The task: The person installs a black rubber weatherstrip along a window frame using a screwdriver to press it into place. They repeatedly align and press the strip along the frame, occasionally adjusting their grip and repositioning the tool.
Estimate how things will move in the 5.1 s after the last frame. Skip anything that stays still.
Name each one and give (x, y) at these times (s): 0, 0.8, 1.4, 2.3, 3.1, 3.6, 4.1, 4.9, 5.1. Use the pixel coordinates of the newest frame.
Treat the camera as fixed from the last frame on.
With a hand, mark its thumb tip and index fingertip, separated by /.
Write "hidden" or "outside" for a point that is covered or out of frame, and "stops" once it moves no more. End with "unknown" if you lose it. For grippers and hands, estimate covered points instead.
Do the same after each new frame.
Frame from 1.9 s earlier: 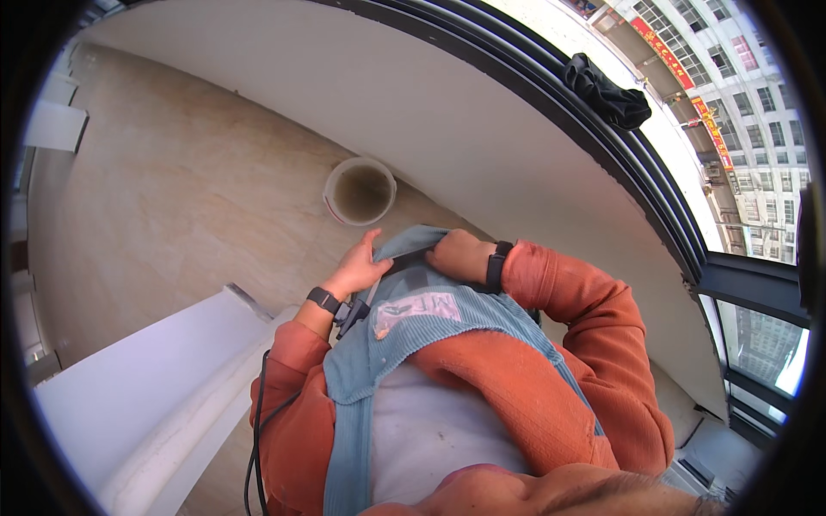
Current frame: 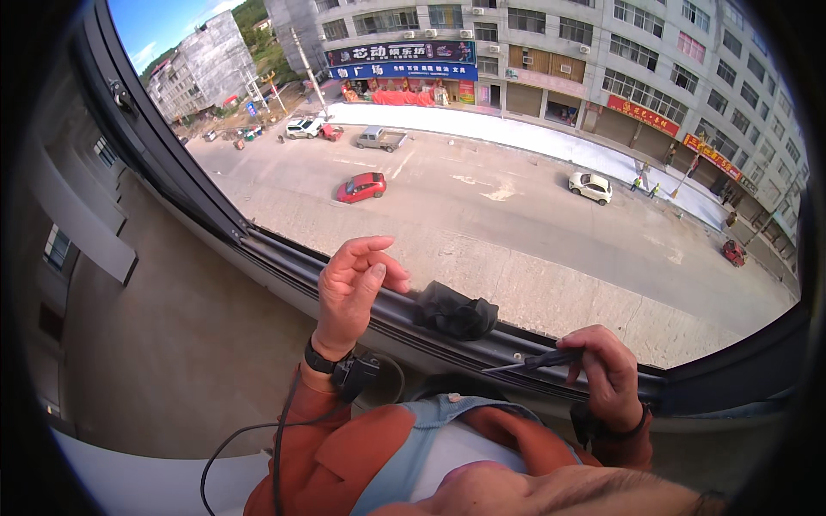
black cloth: (454, 313) (454, 313) (454, 313) (551, 345) (547, 333) (548, 324) (554, 314) (571, 323) (564, 321)
black-handled screwdriver: (539, 360) (558, 283) (586, 298) (603, 316) (646, 286) (669, 280) (597, 304) (644, 295) (621, 296)
left hand: (380, 270)/(387, 241) (263, 58)/(304, 30) (447, 310)/(479, 270) (537, 341)/(552, 332) (539, 329)/(564, 320) (542, 318)/(561, 311) (545, 301)/(562, 290) (532, 332)/(550, 322) (532, 326)/(551, 315)
right hand: (586, 352)/(564, 345) (593, 288)/(575, 272) (620, 285)/(608, 273) (635, 295)/(632, 285) (657, 287)/(647, 267) (665, 289)/(653, 285) (582, 312)/(564, 312) (619, 304)/(617, 313) (599, 305)/(599, 312)

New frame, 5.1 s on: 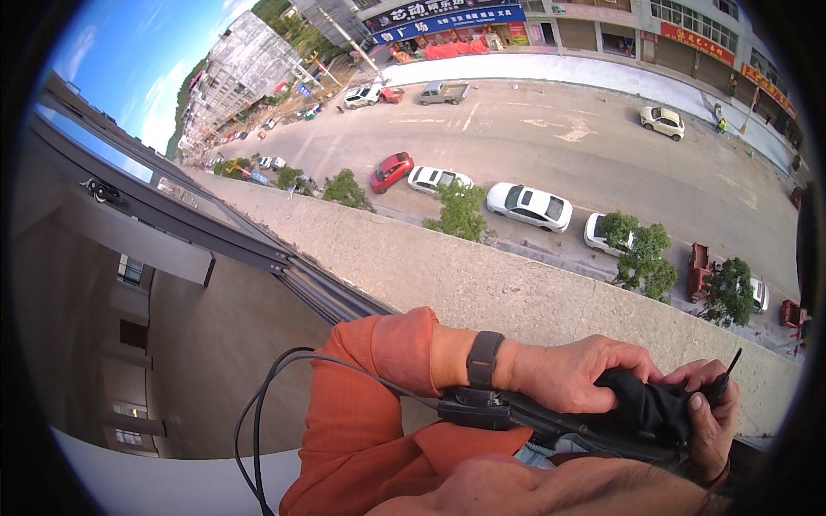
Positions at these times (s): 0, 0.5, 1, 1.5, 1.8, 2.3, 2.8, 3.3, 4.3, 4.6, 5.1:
black cloth: (649, 405) (651, 431) (636, 434) (657, 426) (652, 420) (664, 421) (698, 429) (692, 426) (688, 419) (681, 421) (671, 423)
black-handled screwdriver: (721, 381) (736, 387) (726, 412) (722, 394) (689, 384) (723, 392) hidden hidden (775, 390) (772, 391) (768, 400)
left hand: (610, 406)/(636, 392) (593, 448)/(629, 428) (615, 411)/(625, 419) (592, 427)/(628, 428) (594, 414)/(602, 421) (579, 431)/(596, 437) (585, 449)/(609, 439) (579, 419)/(590, 390) (590, 406)/(624, 365) (596, 408)/(591, 404) (576, 412)/(604, 384)
right hand: (694, 396)/(693, 388) (701, 411)/(697, 403) (690, 420)/(693, 419) (694, 395)/(706, 386) (673, 397)/(693, 381) (703, 389)/(720, 381) (761, 411)/(753, 401) (761, 404)/(750, 397) (752, 398)/(743, 391) (744, 404)/(738, 396) (740, 409)/(733, 400)

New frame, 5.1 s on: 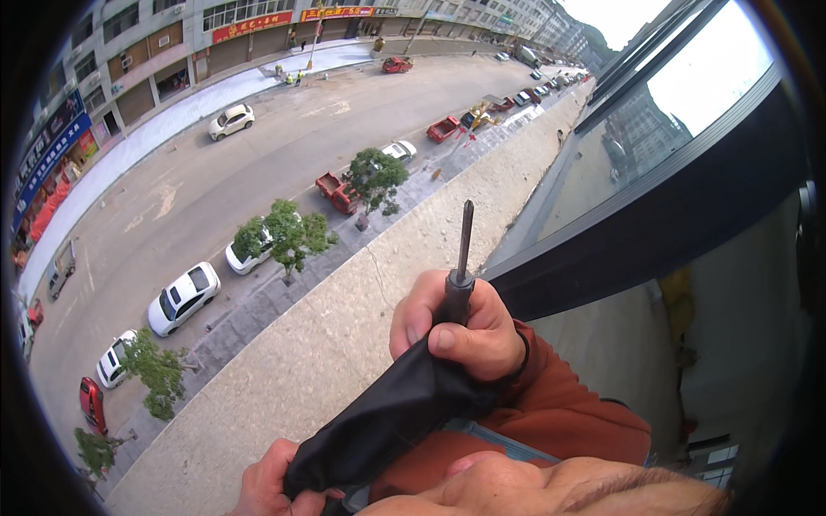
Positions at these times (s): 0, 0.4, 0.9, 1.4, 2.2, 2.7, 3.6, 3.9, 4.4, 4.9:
black cloth: (385, 419) (341, 387) (416, 409) (436, 374) (460, 356) (467, 356) (462, 353) (463, 354) (465, 350) (456, 350)
black-handled screwdriver: (460, 280) (417, 258) (473, 315) (472, 351) (517, 326) (531, 334) (502, 357) (506, 336) (519, 332) (533, 327)
left hand: (329, 481)/(313, 440) (301, 459)/(265, 392) (367, 467)/(384, 433) (422, 418)/(432, 383) (438, 417)/(469, 379) (430, 404)/(457, 361) (420, 407)/(464, 364) (422, 408)/(464, 381) (425, 404)/(462, 374) (412, 369)/(429, 347)
right hand: (428, 340)/(412, 334) (390, 318)/(388, 308) (471, 333)/(465, 322) (491, 338)/(474, 326) (526, 345)/(517, 325) (540, 352)/(533, 331) (518, 365)/(505, 352) (519, 352)/(505, 332) (509, 337)/(507, 330) (547, 346)/(537, 327)

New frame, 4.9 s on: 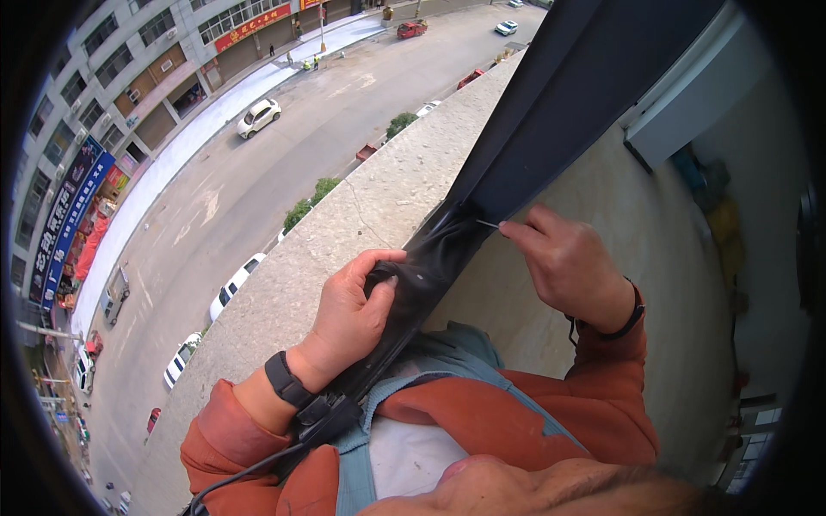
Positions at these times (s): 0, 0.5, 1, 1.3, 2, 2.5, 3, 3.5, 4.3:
black cloth: (429, 261) (425, 257) (414, 253) (426, 255) (427, 249) (431, 246) (433, 244) (426, 249) (407, 276)
black-handled screwdriver: (506, 230) (487, 224) (493, 221) (497, 220) (483, 223) (489, 213) (495, 213) hidden hidden
left hand: (386, 281)/(401, 258) (366, 277)/(396, 253) (392, 280)/(394, 235) (389, 286)/(407, 248) (391, 281)/(405, 250) (392, 282)/(405, 250) (394, 280)/(407, 250) (396, 278)/(410, 246) (384, 311)/(403, 290)
right hand: (528, 251)/(509, 228) (508, 247)/(502, 240) (495, 241)/(493, 237) (519, 242)/(516, 238) (476, 229)/(478, 214) (482, 214)/(488, 209) (478, 207)/(487, 205) (464, 202)/(475, 205) (416, 235)/(404, 226)

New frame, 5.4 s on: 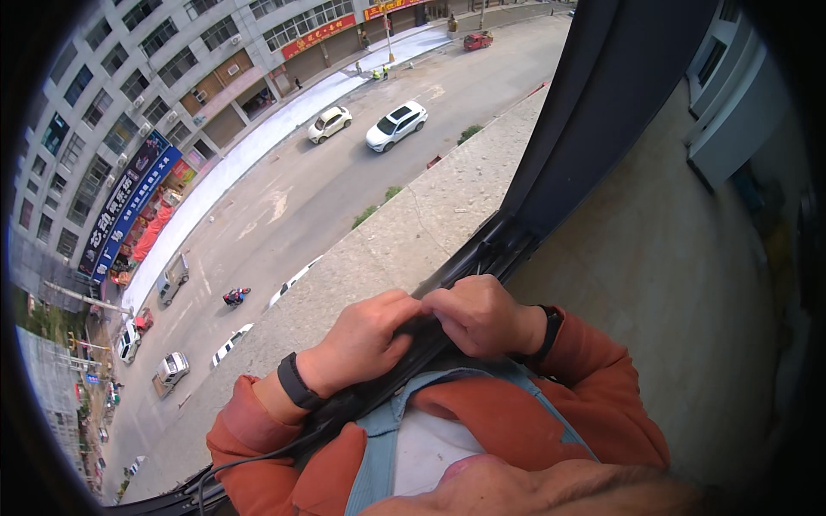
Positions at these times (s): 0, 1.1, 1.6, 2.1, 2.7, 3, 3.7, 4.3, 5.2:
black cloth: (423, 328) (423, 306) (433, 293) (436, 284) (430, 286) (423, 294) (428, 280) (435, 276) (433, 282)
black-handled screwdriver: (479, 276) (503, 246) hidden hidden hidden hidden (494, 239) (497, 231) hidden
left hand: (402, 336)/(427, 314) (392, 303)/(418, 280) (395, 302)/(420, 279) (396, 302)/(421, 279) (393, 300)/(419, 277) (385, 306)/(411, 290) (383, 301)/(404, 288) (385, 300)/(409, 285) (392, 307)/(408, 300)
right hand: (443, 313)/(434, 311) (457, 274)/(456, 271) (473, 238)/(467, 242) (474, 230)/(469, 235) (470, 247)/(468, 248) (457, 254)/(456, 255) (467, 282)/(463, 282) (483, 252)/(476, 254) (465, 253)/(460, 255)

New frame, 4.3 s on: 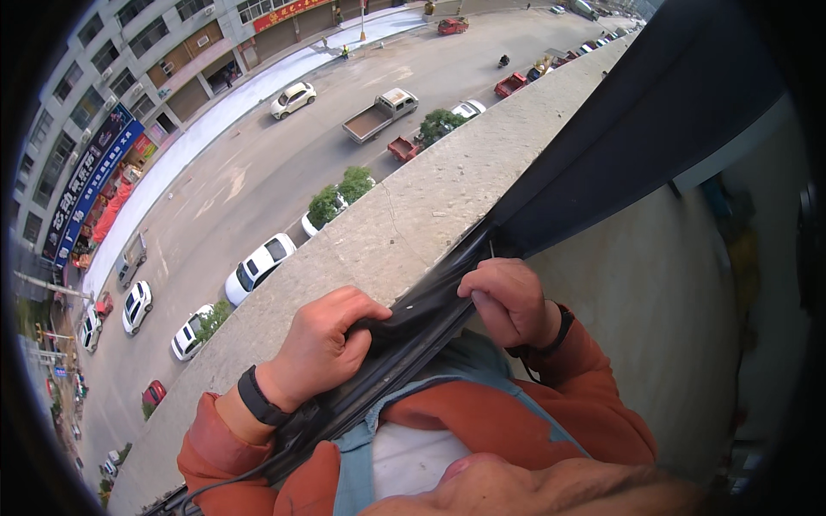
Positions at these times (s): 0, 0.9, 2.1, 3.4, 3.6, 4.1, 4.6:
black cloth: (416, 307) (410, 308) (388, 278) (387, 294) stops
left hand: (355, 330)/(383, 315) (363, 336)/(381, 328) (354, 307)/(365, 304) (347, 307)/(366, 301) (351, 307)/(371, 302) (344, 309)/(367, 303) (342, 308)/(366, 301)
right hand: (474, 282)/(467, 285) (447, 274)/(442, 276) (418, 244)/(415, 250) (405, 259)/(407, 259) (417, 241)/(418, 242) (417, 257)/(417, 257) (418, 244)/(419, 245)

